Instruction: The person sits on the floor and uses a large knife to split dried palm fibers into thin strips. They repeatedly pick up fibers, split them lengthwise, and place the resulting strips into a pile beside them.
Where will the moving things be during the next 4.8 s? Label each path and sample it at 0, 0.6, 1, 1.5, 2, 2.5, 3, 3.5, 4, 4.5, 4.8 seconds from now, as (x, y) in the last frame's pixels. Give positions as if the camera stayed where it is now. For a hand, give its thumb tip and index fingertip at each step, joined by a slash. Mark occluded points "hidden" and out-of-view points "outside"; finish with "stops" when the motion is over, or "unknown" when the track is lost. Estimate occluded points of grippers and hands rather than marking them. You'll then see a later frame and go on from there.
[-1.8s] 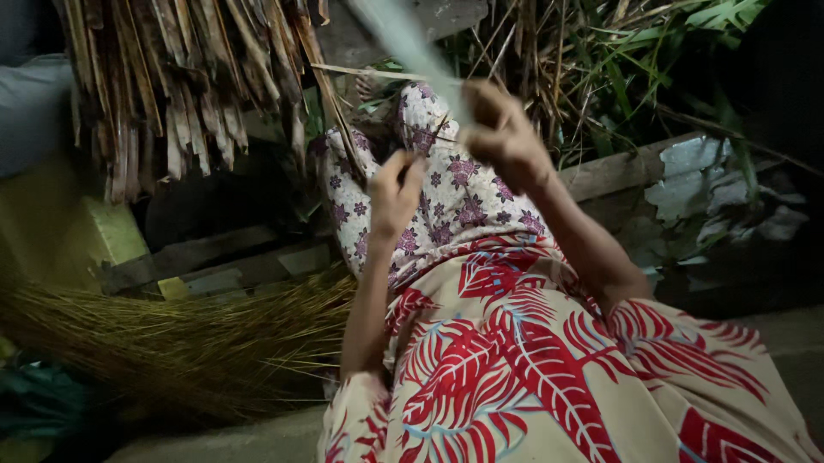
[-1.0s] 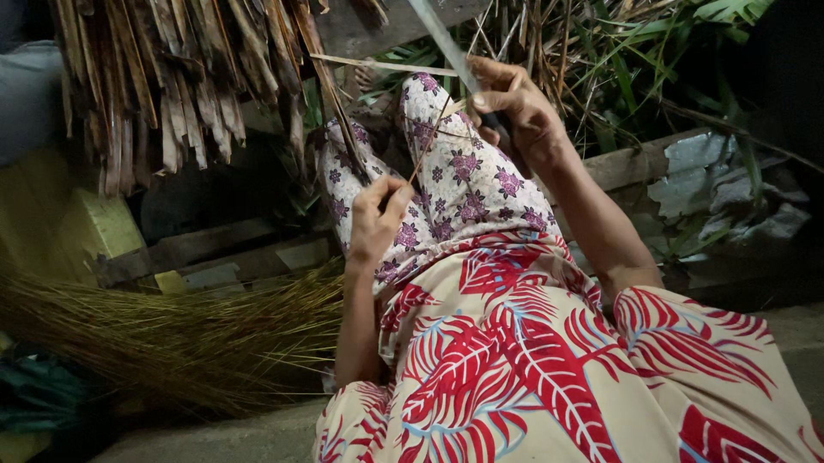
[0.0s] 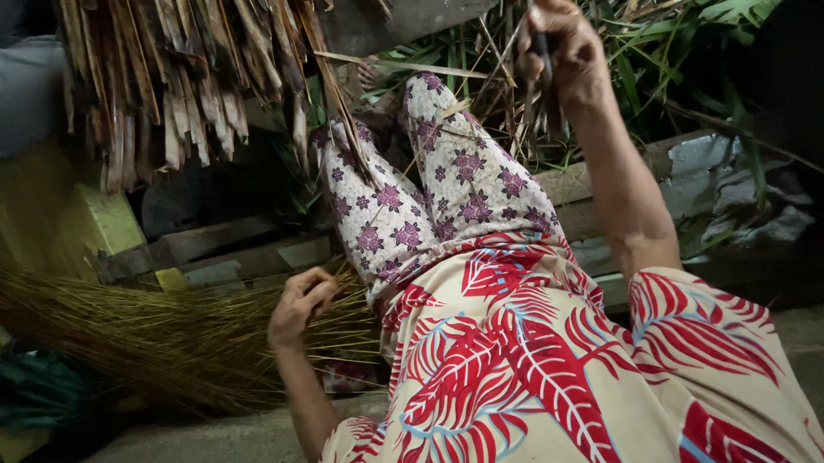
large knife: (538, 32) (613, 25) (401, 74) (418, 80) (493, 58) (460, 25) (532, 47) (519, 65) (443, 101) (450, 115) (486, 89)
thin dried palm strip: (431, 141) (169, 215) (308, 81) (277, 124) (455, 109) (421, 76) (396, 53) (350, 69) (476, 123) (461, 128) (478, 105)
left hand: (332, 284)/(334, 293) (230, 266)/(245, 297) (352, 84)/(335, 80) (394, 95)/(380, 91) (432, 130)/(418, 105) (403, 32)/outside (396, 57)/(401, 56) (418, 62)/(419, 62) (435, 143)/(435, 135) (434, 152)/(433, 156) (411, 183)/(412, 189)
right hand: (537, 16)/outside (602, 13)/(601, 11) (461, 154)/(443, 114) (453, 147)/(450, 115) (486, 89)/(477, 47) (455, 50)/(453, 24) (523, 79)/(529, 52) (527, 129)/(534, 95) (461, 153)/(457, 120) (471, 157)/(451, 125) (494, 116)/(490, 97)

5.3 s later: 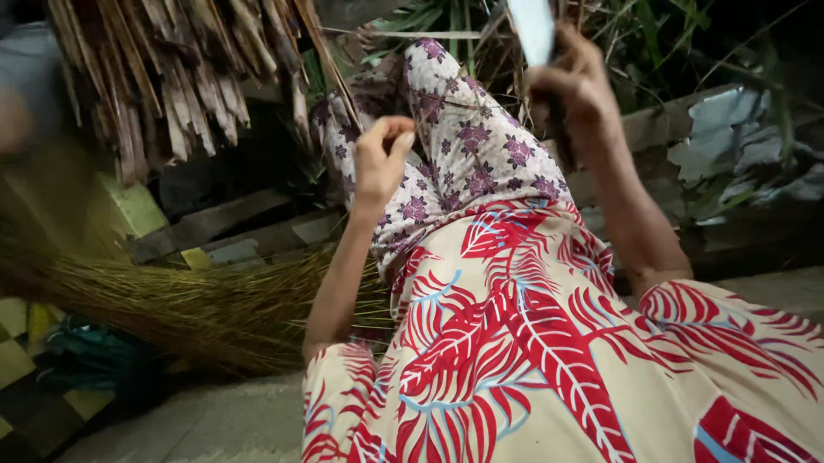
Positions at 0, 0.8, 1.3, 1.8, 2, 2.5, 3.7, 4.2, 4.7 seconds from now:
large knife: (534, 32) (405, 81) (507, 42) (556, 29) (588, 19) (511, 38) (558, 49) stops
thin dried palm strip: (463, 71) (481, 66) (483, 74) (478, 94) (468, 104) (287, 191) hidden hidden hidden
left hand: (409, 135)/(412, 123) (445, 125)/(447, 125) (433, 150)/(432, 159) (392, 205)/(392, 211) (354, 222)/(358, 225) (230, 288)/(238, 284) (337, 93)/(336, 95) unknown
right hand: (524, 81)/(525, 41) (462, 157)/(444, 98) (518, 83)/(490, 45) (554, 36)/(568, 28) (585, 12)/(585, 3) (511, 67)/(516, 57) (551, 119)/(563, 97) (554, 106)/(572, 79) (551, 111)/(569, 87)

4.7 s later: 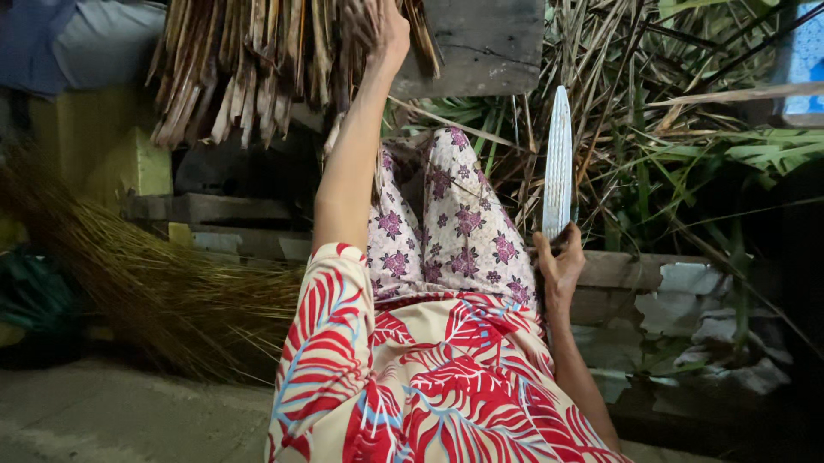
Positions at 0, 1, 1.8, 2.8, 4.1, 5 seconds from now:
large knife: (558, 180) (551, 175) (508, 153) (459, 115) (467, 120) (471, 140)
dried palm leaf with midrib: hidden outside outside (567, 2) (516, 70) (508, 92)
left hand: (394, 10)/outside (392, 37)/(394, 38) (417, 76)/(425, 76) (486, 139)/(494, 148) (481, 150)/(478, 156) (477, 144)/(484, 155)
right hand: (538, 231)/(559, 218) (535, 230)/(550, 220) (504, 223)/(532, 183) (472, 170)/(481, 136) (485, 191)/(481, 146) (489, 207)/(482, 157)

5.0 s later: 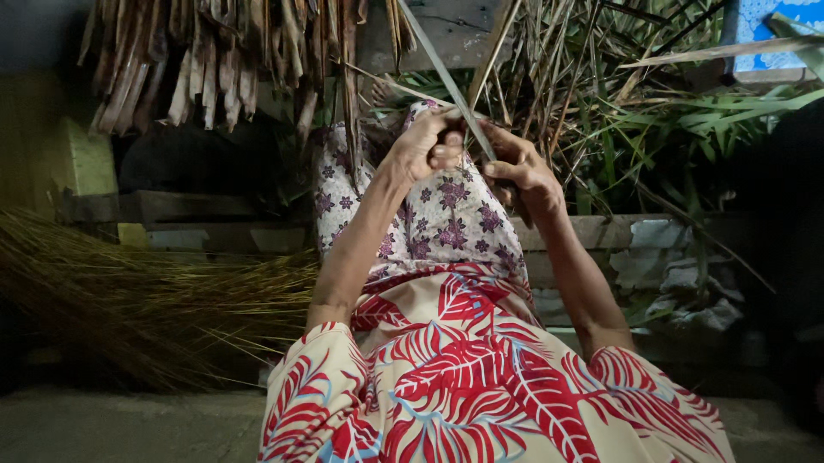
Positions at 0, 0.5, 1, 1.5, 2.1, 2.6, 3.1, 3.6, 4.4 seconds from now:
large knife: (460, 103) (437, 80) (445, 69) (486, 82) (455, 86) (430, 67) (476, 55) (517, 51) (543, 54)
dried palm leaf with midrib: (492, 54) (491, 50) (484, 51) (486, 48) (451, 46) (449, 56) (454, 72) (444, 103) (423, 131)
left hand: (461, 111)/(468, 121) (452, 128)/(460, 127) (459, 130)/(451, 122) (449, 139)/(448, 136) (429, 141)/(430, 143) (406, 127)/(417, 142) (404, 153)/(413, 162) (363, 226)/(365, 235) (264, 300)/(277, 299)
right hand: (481, 168)/(470, 120) (463, 151)/(461, 105) (452, 130)/(451, 92) (475, 111)/(470, 77) (449, 101)/(435, 61) (465, 124)/(456, 80) (481, 52)/(471, 35) (537, 43)/(535, 45) (550, 25)/(538, 30)

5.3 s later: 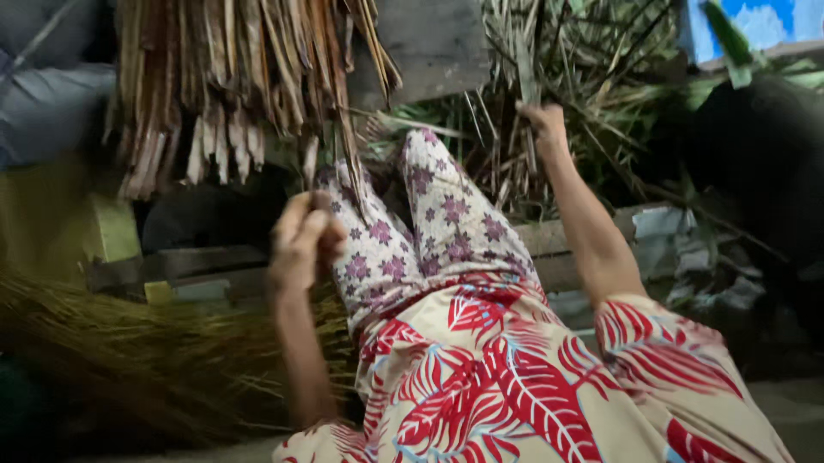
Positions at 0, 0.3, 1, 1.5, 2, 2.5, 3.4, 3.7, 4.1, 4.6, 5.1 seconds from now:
large knife: (527, 84) (537, 121) (527, 161) (520, 152) (480, 122) (437, 112) (428, 102) (456, 70) (398, 123) (434, 109) (409, 122)
dried palm leaf with midrib: (345, 116) (363, 70) (412, 74) (443, 69) (457, 86) (474, 85) (459, 75) (456, 88) (459, 95) (459, 97) (460, 106)
left hand: (319, 212)/(327, 197) (374, 164)/(381, 157) (414, 149)/(420, 158) (420, 150)/(434, 159) (441, 145)/(447, 147) (469, 157)/(461, 145) (429, 161)/(428, 154) (420, 175)/(419, 172) (433, 160)/(435, 168) (428, 162)/(436, 169) (428, 173)/(428, 166)
right hand: (519, 102)/(524, 111) (529, 160)/(539, 164) (537, 215)/(549, 204) (543, 221)/(558, 188) (496, 195)/(510, 148) (458, 177)/(452, 132) (436, 146)/(428, 119) (461, 104)/(447, 83) (437, 179)/(430, 138) (451, 152)/(441, 119) (435, 180)/(426, 144)

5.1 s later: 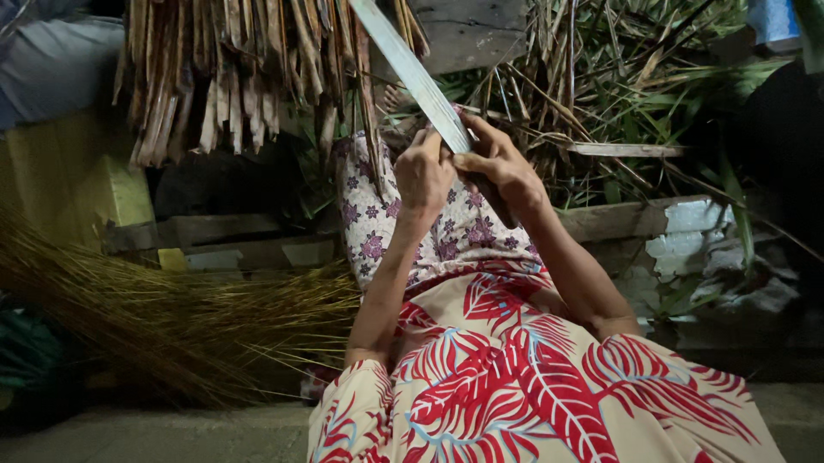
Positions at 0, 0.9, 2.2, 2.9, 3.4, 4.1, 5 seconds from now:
large knife: (427, 96) (463, 89) (532, 72) (382, 125) (437, 108) (502, 90) (589, 41)
dried palm leaf with midrib: (483, 80) (468, 76) (466, 120) (474, 81) (475, 88) (452, 147) (298, 205)
left hand: (445, 151)/(445, 143) (421, 166)/(421, 158) (332, 258)/(335, 248) (417, 165)/(422, 176) (417, 186)/(423, 193) (371, 245)/(375, 253) (258, 274)/(265, 280)
right hand: (452, 160)/(445, 121) (466, 116)/(453, 92) (531, 51)/(519, 25) (429, 186)/(417, 150) (459, 149)/(449, 123) (500, 96)/(491, 83) (585, 43)/(585, 31)

